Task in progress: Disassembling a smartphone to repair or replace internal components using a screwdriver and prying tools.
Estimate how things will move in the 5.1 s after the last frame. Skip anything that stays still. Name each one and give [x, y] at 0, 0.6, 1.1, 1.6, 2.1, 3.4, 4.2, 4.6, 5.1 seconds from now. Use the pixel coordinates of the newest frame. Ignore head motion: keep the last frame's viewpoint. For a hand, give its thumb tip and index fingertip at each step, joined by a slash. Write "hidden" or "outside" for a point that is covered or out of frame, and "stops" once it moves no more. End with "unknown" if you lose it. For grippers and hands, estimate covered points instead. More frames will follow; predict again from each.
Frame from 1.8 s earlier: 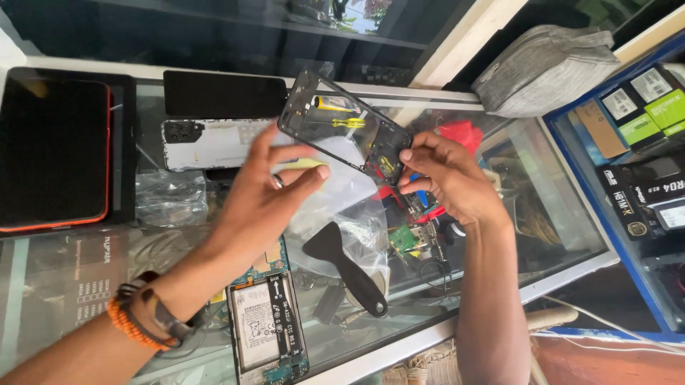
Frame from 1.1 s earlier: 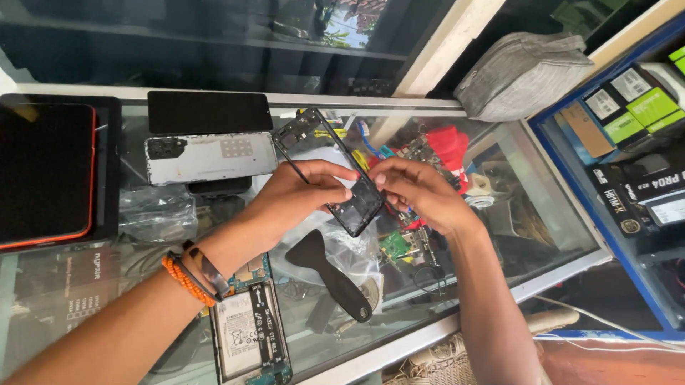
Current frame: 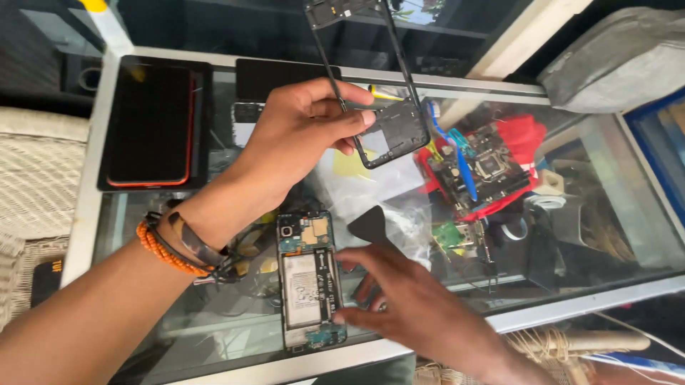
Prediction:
black phone midframe: [366, 77] [419, 119] [372, 67] [383, 96] [418, 142] [407, 129] [407, 129] [401, 125] [410, 134]
yellow-handled screwdriver: [402, 110] [402, 110] [422, 106] [444, 102] [541, 140] [494, 141] [493, 142] [485, 164] [493, 150]
left hand: [371, 118]/[373, 106] [411, 147]/[417, 139] [371, 106]/[374, 92] [385, 136]/[382, 124] [412, 174]/[417, 162] [420, 171]/[424, 157] [419, 170]/[424, 158] [414, 171]/[418, 152] [419, 177]/[423, 167]
right hand: [339, 315]/[337, 261] [414, 273]/[392, 259] [434, 121]/[424, 112] [437, 110]/[443, 104] [552, 142]/[538, 136] [481, 153]/[491, 149] [478, 155]/[491, 151] [465, 180]/[482, 170] [477, 164]/[492, 161]

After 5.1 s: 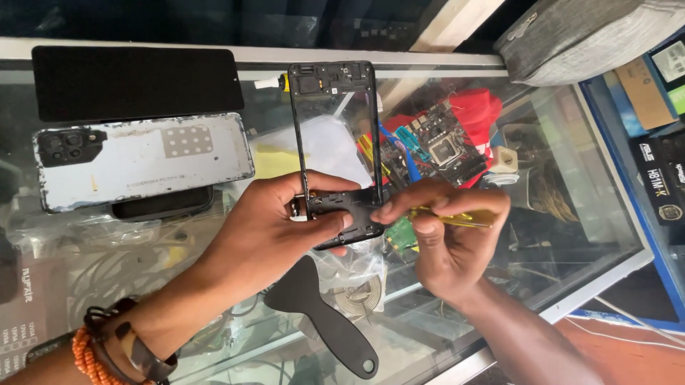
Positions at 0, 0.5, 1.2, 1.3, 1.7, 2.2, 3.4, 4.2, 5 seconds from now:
black phone midframe: [336, 155] [344, 161] [346, 161] [346, 161] [347, 161] [347, 162] [351, 167] stops
yellow-handled screwdriver: [452, 218] [442, 212] [439, 210] [439, 209] [439, 208] [439, 208] [438, 212] [480, 217] [463, 216]
left hand: [352, 218]/[358, 197] [355, 224]/[360, 203] [355, 224]/[362, 202] [355, 223]/[362, 203] [355, 224]/[364, 202] [355, 225]/[363, 203] [355, 230]/[365, 204] [352, 235]/[370, 209] [354, 233]/[369, 212]
right hand: [429, 218]/[449, 210] [418, 213]/[436, 203] [419, 215]/[437, 202] [419, 215]/[437, 203] [417, 213]/[434, 201] [420, 213]/[437, 201] [417, 215]/[430, 205] [460, 213]/[473, 203] [443, 218]/[460, 209]

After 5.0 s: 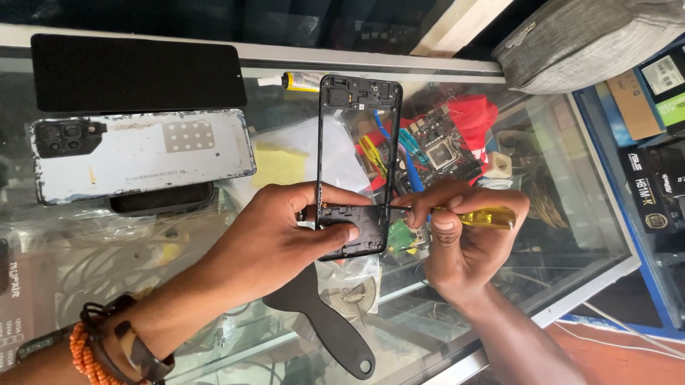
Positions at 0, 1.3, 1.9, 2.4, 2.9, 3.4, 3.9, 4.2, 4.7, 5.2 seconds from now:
black phone midframe: [356, 167] [362, 161] [342, 163] [343, 167] [348, 167] [350, 165] [352, 163] [348, 163] [351, 168] [360, 164]
yellow-handled screwdriver: [468, 216] [479, 224] [497, 238] [475, 227] [460, 216] [459, 216] [459, 213] [455, 211] [450, 220] [458, 217]
left hand: [356, 231]/[371, 211] [362, 232]/[365, 210] [363, 226]/[371, 212] [364, 228]/[366, 214] [363, 231]/[364, 219] [361, 230]/[363, 221] [363, 231]/[365, 220] [362, 229]/[366, 219] [362, 235]/[364, 228] [365, 235]/[367, 226]
right hand: [448, 218]/[464, 209] [473, 228]/[481, 215] [451, 211]/[468, 205] [417, 222]/[421, 214] [401, 218]/[410, 210] [400, 214]/[409, 211] [397, 214]/[409, 213] [395, 213]/[406, 210] [391, 214]/[401, 217] [400, 214]/[410, 216]

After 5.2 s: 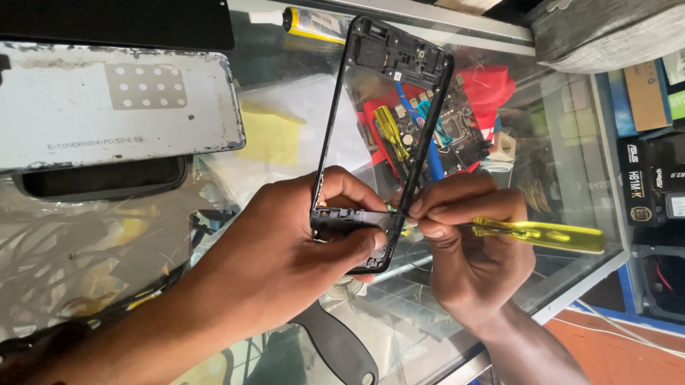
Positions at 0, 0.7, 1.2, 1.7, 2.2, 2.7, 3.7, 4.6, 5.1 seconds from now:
black phone midframe: [381, 144] [380, 147] [375, 149] [386, 147] [356, 131] [341, 128] [338, 126] [211, 232] [191, 278]
yellow-handled screwdriver: [514, 230] [511, 229] [506, 230] [582, 228] [646, 173] outside [494, 326] [506, 339] [471, 298]
left hand: [382, 236]/[383, 222] [382, 238]/[385, 224] [381, 237]/[386, 224] [387, 239]/[386, 228] [371, 234]/[374, 214] [361, 222]/[363, 202] [363, 221]/[368, 191] [262, 379]/[242, 323] [233, 384]/[211, 331]
right hand: [435, 218]/[446, 220] [429, 219]/[439, 221] [427, 215]/[437, 221] [483, 214]/[496, 213] [566, 172]/[573, 175] outside [495, 339]/[494, 322] [484, 344]/[492, 331] [471, 311]/[479, 292]

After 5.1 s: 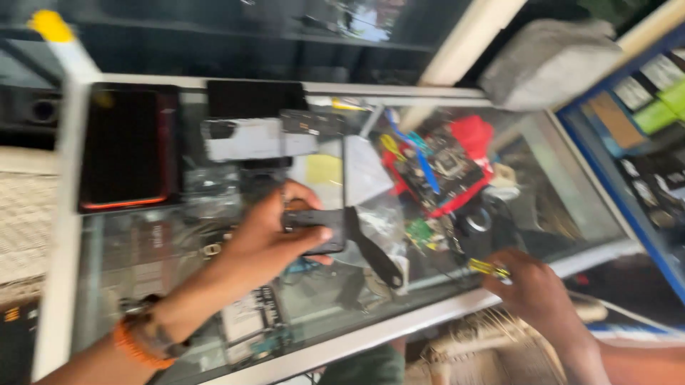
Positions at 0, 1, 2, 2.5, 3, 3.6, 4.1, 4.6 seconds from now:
black phone midframe: [314, 182] [307, 177] [327, 180] [348, 204] [338, 192] [348, 238] [344, 234] [342, 236]
yellow-handled screwdriver: [485, 268] [456, 235] [418, 178] [401, 130] [403, 177] [360, 182] stops
left hand: [329, 233]/[319, 211] [319, 232]/[313, 204] [317, 230]/[313, 158] [311, 241]/[326, 180] [280, 187]/[277, 153] [309, 209]/[313, 171] [325, 207]/[323, 176] [324, 211]/[322, 179]
right hand: [487, 278]/[490, 263] [443, 251]/[449, 236] [407, 183]/[410, 181] [393, 143]/[381, 135] [399, 190]/[396, 188] [351, 198]/[352, 189] stops

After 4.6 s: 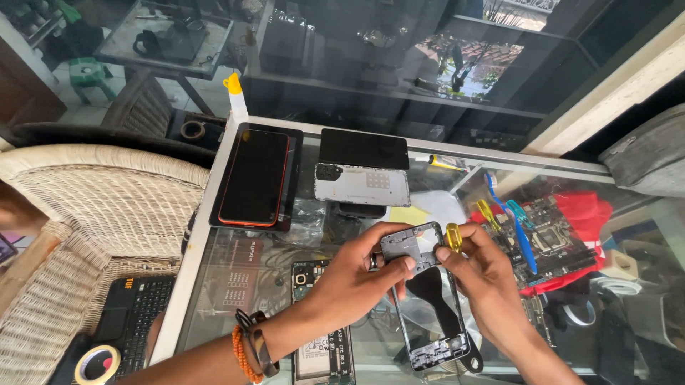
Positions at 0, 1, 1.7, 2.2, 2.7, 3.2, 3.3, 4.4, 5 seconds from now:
black phone midframe: [425, 295] [423, 295] [421, 311] stops
yellow-handled screwdriver: [454, 238] [452, 239] [457, 239] [460, 239] [462, 240] [463, 240] [462, 240] [468, 241] [468, 241]
left hand: [414, 267]/[415, 234] [412, 269]/[414, 235] [416, 279]/[429, 243] stops
right hand: [440, 253]/[444, 248] [437, 263]/[443, 244] [441, 258]/[443, 243] [444, 262]/[445, 247] stops

